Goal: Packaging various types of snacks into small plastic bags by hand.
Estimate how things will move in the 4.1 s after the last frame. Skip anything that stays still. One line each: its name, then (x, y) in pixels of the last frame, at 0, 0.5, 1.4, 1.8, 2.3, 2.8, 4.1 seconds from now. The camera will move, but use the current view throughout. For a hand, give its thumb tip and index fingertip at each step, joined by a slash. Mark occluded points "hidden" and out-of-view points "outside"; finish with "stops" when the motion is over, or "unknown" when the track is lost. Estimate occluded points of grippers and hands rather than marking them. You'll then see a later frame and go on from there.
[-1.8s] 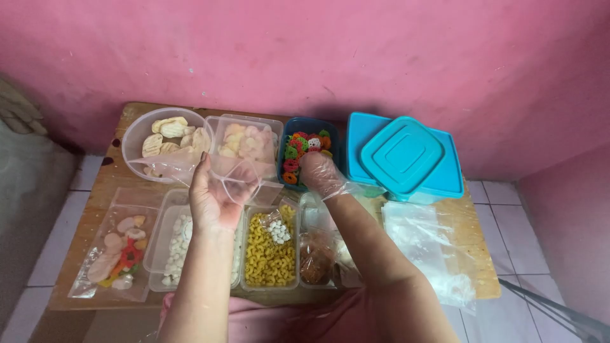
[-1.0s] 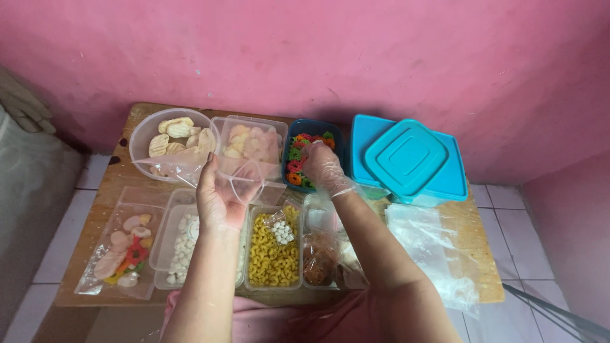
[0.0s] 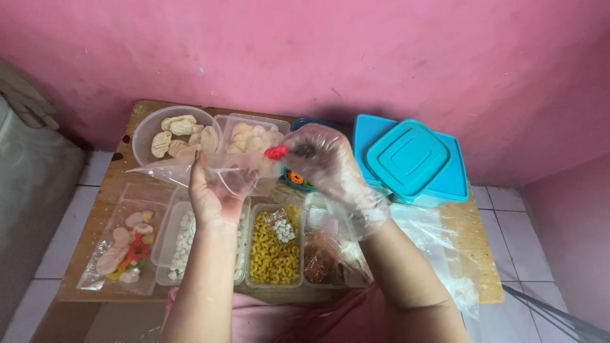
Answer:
red flower-shaped cracker: (276, 152) (230, 182) (191, 164) (199, 157) (209, 148) stops
yellow flower-shaped cracker: hidden hidden hidden (284, 147) (237, 172) (219, 154) (219, 156)
left hand: (199, 156)/(212, 161) (199, 149)/(210, 157) (205, 152)/(214, 156) (192, 153)/(210, 156) (185, 152)/(219, 154) (187, 153)/(237, 151) (194, 156)/(236, 156)
right hand: (283, 162)/(278, 149) (286, 153)/(278, 147) (305, 163)/(309, 165) (296, 149)/(286, 136) (268, 172)/(256, 170) (314, 150)/(306, 146) (313, 157)/(318, 165)

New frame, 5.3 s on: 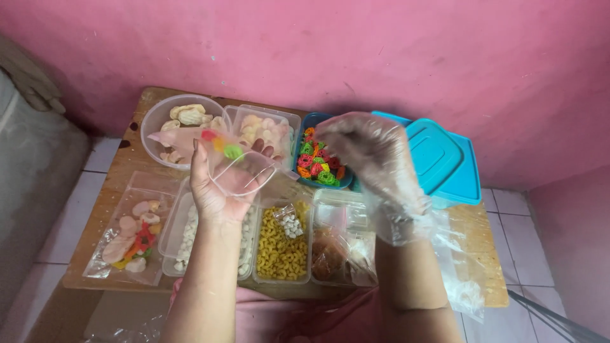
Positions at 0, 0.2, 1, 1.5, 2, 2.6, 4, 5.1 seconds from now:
ridged teal lid: (425, 156) (425, 156) (425, 156) (422, 153) (415, 155) (322, 152) (335, 157) (335, 157)
rectangular blue lid: (387, 118) (387, 118) (387, 118) (387, 118) (387, 118) (387, 118) (387, 118) (400, 155)
red flower-shaped cracker: (209, 136) (214, 131) (217, 137) (214, 142) (211, 139) (203, 141) (224, 141) (223, 142)
yellow flower-shaped cracker: (220, 144) (225, 141) (229, 145) (226, 150) (224, 147) (215, 148) (236, 151) (235, 150)
green flower-shaped cracker: (233, 152) (227, 156) (239, 159) (238, 163) (236, 161) (228, 160) (246, 163) (244, 164)
left hand: (194, 147)/(230, 147) (194, 144)/(243, 138) (199, 145)/(247, 145) (198, 145)/(243, 147) (197, 142)/(242, 146) (183, 141)/(229, 142) (206, 145)/(253, 148) (203, 144)/(253, 146)
right hand: (326, 140)/(320, 132) (354, 123)/(350, 117) (411, 130)/(414, 116) (394, 177)/(397, 173) (390, 184)/(393, 179) (308, 175)/(316, 180) (377, 187)/(382, 179) (363, 176)/(372, 176)

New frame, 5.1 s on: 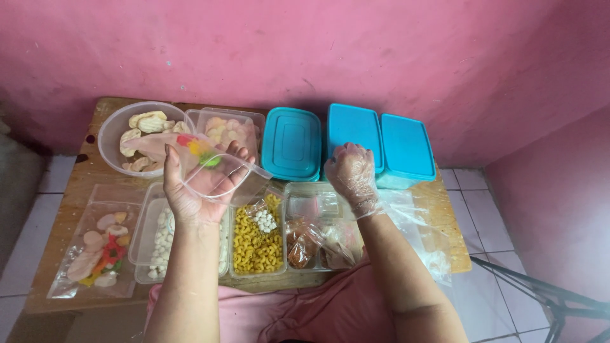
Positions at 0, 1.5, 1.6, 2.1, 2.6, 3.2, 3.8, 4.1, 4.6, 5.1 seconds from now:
rectangular blue lid: (355, 136) (344, 141) (320, 140) (288, 144) stops
red flower-shaped cracker: (185, 140) (180, 141) (183, 140) (183, 141) (186, 138) (188, 137) (198, 145) (195, 144) stops
yellow flower-shaped cracker: (198, 148) (193, 148) (195, 148) (196, 149) (200, 147) (202, 146) (210, 153) (205, 148) stops
green flower-shaped cracker: (210, 160) (206, 160) (208, 159) (209, 161) (211, 158) (213, 158) (223, 162) (212, 158) stops
white spiral cracker: hidden hidden hidden hidden hidden (341, 137) (243, 173) (230, 172) stops
left hand: (165, 144)/(217, 142) (160, 143)/(209, 141) (161, 143)/(209, 141) (162, 142)/(211, 141) (170, 142)/(215, 144) (174, 141)/(217, 142) (186, 150)/(224, 143) (173, 144)/(201, 144) (177, 147)/(211, 147) (176, 144)/(213, 145)
right hand: (331, 164)/(339, 163) (323, 162)/(323, 168) (296, 169)/(298, 176) (298, 156)/(301, 154) (330, 153)/(334, 153) (349, 137)/(343, 130) (253, 189)/(244, 182) (298, 155)/(288, 148) (327, 153)/(336, 148) (338, 145)/(337, 141)

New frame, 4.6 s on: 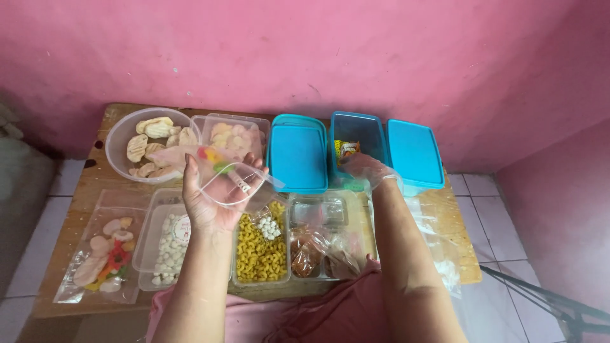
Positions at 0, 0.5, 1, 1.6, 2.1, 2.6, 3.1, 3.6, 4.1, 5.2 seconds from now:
clear zip bag: (219, 171) (217, 168) (218, 168) (225, 173) (232, 179) (231, 175) (232, 174) (226, 173) (226, 173) (217, 170)
red flower-shaped cracker: (203, 152) (200, 150) (200, 152) (217, 154) hidden hidden hidden hidden hidden hidden
yellow flower-shaped cracker: (213, 156) (211, 154) (211, 155) (227, 159) (227, 158) (228, 157) (231, 155) (221, 155) (220, 155) (209, 153)
green flower-shaped cracker: (224, 168) (221, 166) (221, 166) (236, 172) (235, 171) (235, 170) (237, 168) (229, 168) (228, 168) (219, 166)
white spiral cracker: (239, 182) (237, 179) (239, 180) hidden hidden (249, 184) (252, 185) (245, 184) (245, 183) (237, 181)
green spiral cracker: hidden hidden (319, 161) (236, 173) (224, 166) (214, 161) (219, 159) (208, 159) (207, 159) (197, 159)
red spiral cracker: hidden hidden hidden hidden (233, 176) (203, 154) (205, 151) (196, 153) (195, 152) (183, 151)
left hand: (185, 155)/(218, 155) (184, 153)/(221, 154) (188, 156)/(216, 154) (201, 153)/(228, 156) (210, 166)/(228, 165) (196, 158)/(246, 156) (196, 158)/(248, 159) (193, 158)/(242, 157) (191, 157)/(238, 157) (178, 154)/(226, 152)
right hand: (334, 160)/(343, 155) (346, 153)/(345, 148) (317, 174)/(308, 156) (249, 199)/(242, 189) (247, 180)/(235, 166) (395, 132)/(403, 129) (426, 164)/(434, 172) (442, 173)/(441, 181) (455, 152)/(455, 155) (302, 178)/(295, 168)

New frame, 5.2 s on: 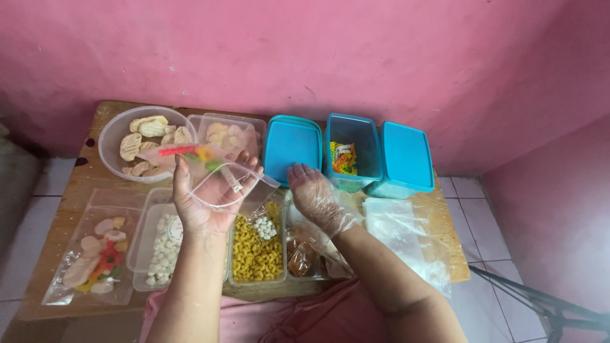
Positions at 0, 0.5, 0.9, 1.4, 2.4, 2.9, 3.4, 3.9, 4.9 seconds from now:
clear zip bag: (212, 170) (200, 169) (202, 170) (204, 170) (222, 182) (235, 177) (242, 175) (231, 172) (236, 170)
rectangular blue lid: (293, 152) (344, 120) (350, 144) (354, 145) (371, 156) stops
rectangular blue lid: (408, 155) (408, 155) (408, 155) (408, 155) (395, 149) (398, 143) (374, 131) (342, 139) (342, 139)
yellow flower-shaped cracker: (204, 152) (194, 151) (197, 151) (199, 152) (217, 163) (234, 159) (243, 157) (227, 153) (230, 150)
green flower-shaped cracker: (213, 166) (204, 163) (206, 163) (209, 165) (226, 177) (242, 172) (251, 170) (235, 167) (239, 163)
white spiral cracker: (232, 180) (222, 177) (224, 178) (226, 180) (241, 192) (257, 188) (264, 187) (251, 185) (254, 183)
green spiral cracker: (192, 158) (182, 157) (185, 156) (186, 156) (202, 169) (216, 165) (229, 161) (214, 156) (219, 154)
red spiral cracker: (177, 151) (167, 149) (169, 149) (171, 149) (189, 159) (206, 154) (217, 151) (199, 146) (205, 143)
left hand: (173, 153)/(221, 152) (163, 152)/(211, 149) (167, 151)/(216, 149) (169, 151)/(217, 148) (186, 160)/(235, 159) (204, 155)/(250, 155) (212, 153)/(261, 155) (198, 153)/(249, 156) (206, 151)/(248, 157)
right hand: (296, 178)/(289, 169) (357, 150)/(352, 143) (356, 170)/(354, 166) (332, 170)/(347, 152) (414, 176)/(418, 177) (426, 162)/(424, 167) (400, 152)/(403, 149) (383, 156)/(386, 150) (379, 155)/(381, 153)

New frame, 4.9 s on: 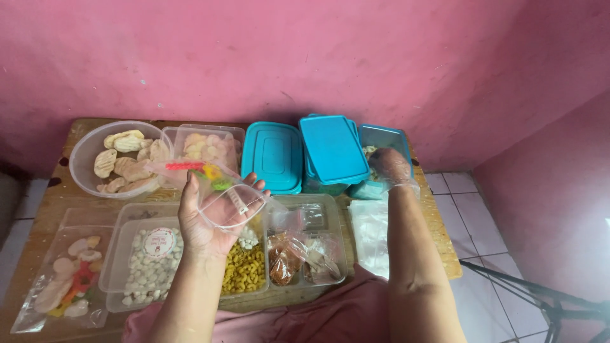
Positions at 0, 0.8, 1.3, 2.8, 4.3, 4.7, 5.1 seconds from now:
clear zip bag: (219, 191) (229, 197) (228, 196) (228, 195) (239, 195) (233, 194) (229, 195)
green flower-shaped cracker: (221, 184) (227, 198) (229, 192) hidden (233, 192) (233, 196) (233, 201)
red spiral cracker: (185, 166) (183, 187) (186, 177) (185, 182) (193, 180) (195, 186) (191, 191)
small orange and white cracker: hidden hidden hidden hidden (293, 158) (227, 167) (227, 167)
pale round cracker: hidden hidden hidden hidden (349, 141) (253, 194) (244, 185)
left hand: (185, 175)/(231, 176) (189, 175)/(214, 181) (194, 172)/(223, 181) (192, 173)/(215, 180) (203, 174)/(230, 180) (205, 181)/(226, 185) (201, 176)/(219, 188)
right hand: (370, 161)/(371, 159) (334, 130)/(332, 114) (365, 154)/(369, 159) (378, 146)/(382, 135) (345, 143)/(354, 132) (256, 204)/(252, 192) (257, 194)/(246, 184)

